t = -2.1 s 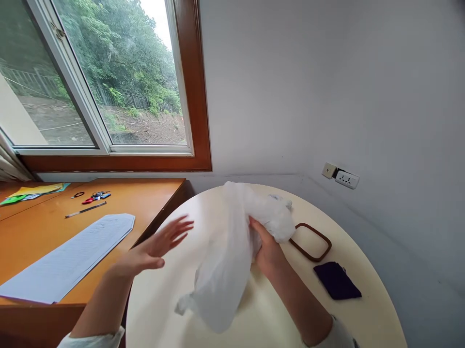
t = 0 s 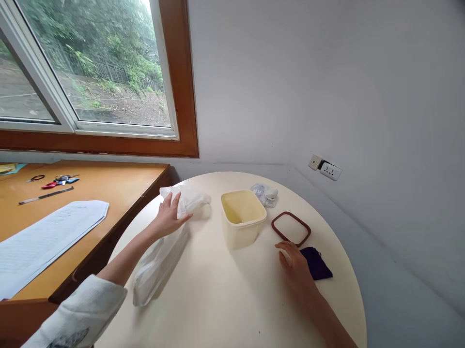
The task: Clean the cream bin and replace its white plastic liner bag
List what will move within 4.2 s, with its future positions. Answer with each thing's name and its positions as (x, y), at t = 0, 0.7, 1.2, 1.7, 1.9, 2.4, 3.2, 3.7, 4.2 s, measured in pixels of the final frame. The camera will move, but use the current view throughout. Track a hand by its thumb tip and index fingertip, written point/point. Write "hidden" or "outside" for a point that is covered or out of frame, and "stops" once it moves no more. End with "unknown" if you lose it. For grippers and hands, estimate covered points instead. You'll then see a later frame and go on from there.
cream plastic bin: (243, 218) (238, 215) (235, 213) (232, 212) (230, 222) stops
white plastic bag with crumpled paper: (265, 195) (265, 195) (265, 195) (265, 195) (262, 193) (272, 187) (274, 176) (236, 201) (232, 202)
left hand: (192, 214)/(180, 193) (236, 237)/(223, 213) (233, 235)/(224, 217) (229, 237)/(213, 215) (228, 238)/(212, 214) (226, 239)/(211, 217) (223, 195)/(219, 188) (227, 198)/(226, 194) (233, 193)/(234, 195)
right hand: (281, 252)/(275, 248) (250, 242)/(250, 224) (246, 242)/(246, 223) (265, 213)/(272, 199) (266, 199)/(276, 188) (278, 184)/(282, 177) (290, 166)/(288, 150) (241, 191)/(234, 189) (236, 196)/(228, 188)

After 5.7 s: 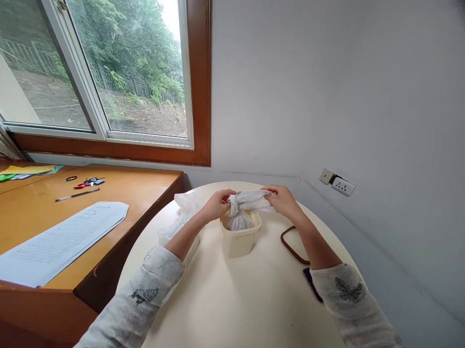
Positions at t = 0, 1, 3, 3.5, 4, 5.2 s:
white plastic bag with crumpled paper: (242, 210) (241, 199) (247, 208) (258, 207) (264, 204) (246, 203)
left hand: (233, 203)/(241, 198) (238, 191)/(228, 193) (238, 190)/(241, 176) (231, 194)/(228, 194) (249, 207)/(254, 199) (208, 182)/(210, 182)
right hand: (267, 196)/(259, 192) (284, 181)/(285, 164) (265, 182)/(259, 182) unknown

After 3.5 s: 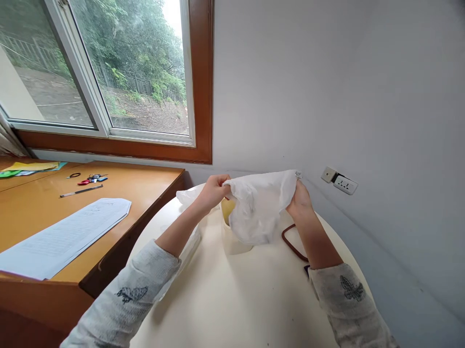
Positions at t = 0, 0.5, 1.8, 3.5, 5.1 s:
white plastic bag with crumpled paper: (258, 205) (264, 202) (246, 201) (256, 227) (259, 229)
left hand: (231, 192)/(228, 191) (249, 205)/(254, 197) (209, 180)/(210, 179) unknown

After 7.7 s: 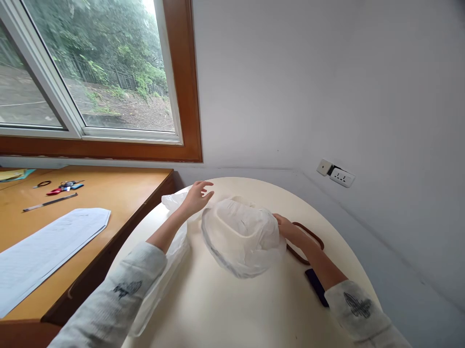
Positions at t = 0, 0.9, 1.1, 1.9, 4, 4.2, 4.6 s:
white plastic bag with crumpled paper: (242, 235) (238, 245) (240, 247) (241, 243) (233, 259) stops
left hand: (215, 195)/(215, 186) (216, 219)/(214, 211) (218, 222)/(218, 223) (220, 241)/(214, 249) (215, 211)/(223, 204) (212, 212)/(219, 208) (241, 249)/(244, 241)
right hand: (270, 219)/(270, 213) (253, 238)/(263, 247) (254, 237)/(261, 249) (236, 277)/(241, 288) (253, 281)/(246, 267) (270, 251)/(268, 259) (256, 204)/(263, 220)

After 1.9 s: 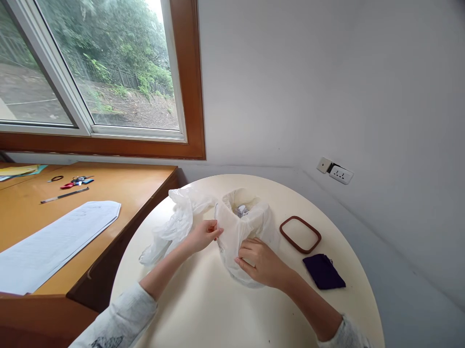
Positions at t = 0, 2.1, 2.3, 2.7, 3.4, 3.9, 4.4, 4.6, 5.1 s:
white plastic bag with crumpled paper: (243, 230) (237, 244) (236, 244) (239, 244) (240, 245) stops
left hand: (225, 228)/(219, 236) (220, 202)/(227, 197) (218, 202)/(224, 199) (244, 233)/(247, 227) (245, 232)/(239, 232) (244, 234)/(237, 233) (244, 234)/(237, 233) (244, 235)/(237, 233) (241, 237)/(240, 221)
right hand: (240, 258)/(244, 268) (254, 261)/(248, 251) (270, 236)/(269, 244) (258, 196)/(264, 211) (265, 193)/(262, 202) (261, 197)/(262, 205) (258, 205)/(257, 210) (261, 205)/(260, 210) (270, 205)/(268, 204)

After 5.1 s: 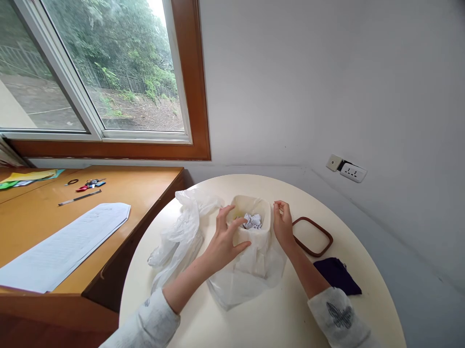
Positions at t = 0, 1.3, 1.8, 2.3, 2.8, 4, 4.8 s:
brown bin rim ring: (311, 237) (311, 237) (311, 237) (311, 237) (310, 235) (295, 192) (255, 202)
left hand: (248, 240)/(247, 223) (224, 241)/(222, 222) (243, 232)/(245, 231) (245, 231)/(238, 236) (251, 235)/(252, 226) (243, 244)/(245, 251) (237, 207)/(233, 188)
right hand: (277, 206)/(275, 205) (285, 238)/(283, 239) (255, 233)/(251, 231) (257, 234)/(258, 234) (299, 242)/(299, 240) (297, 214)/(293, 210) (264, 225)/(258, 223)

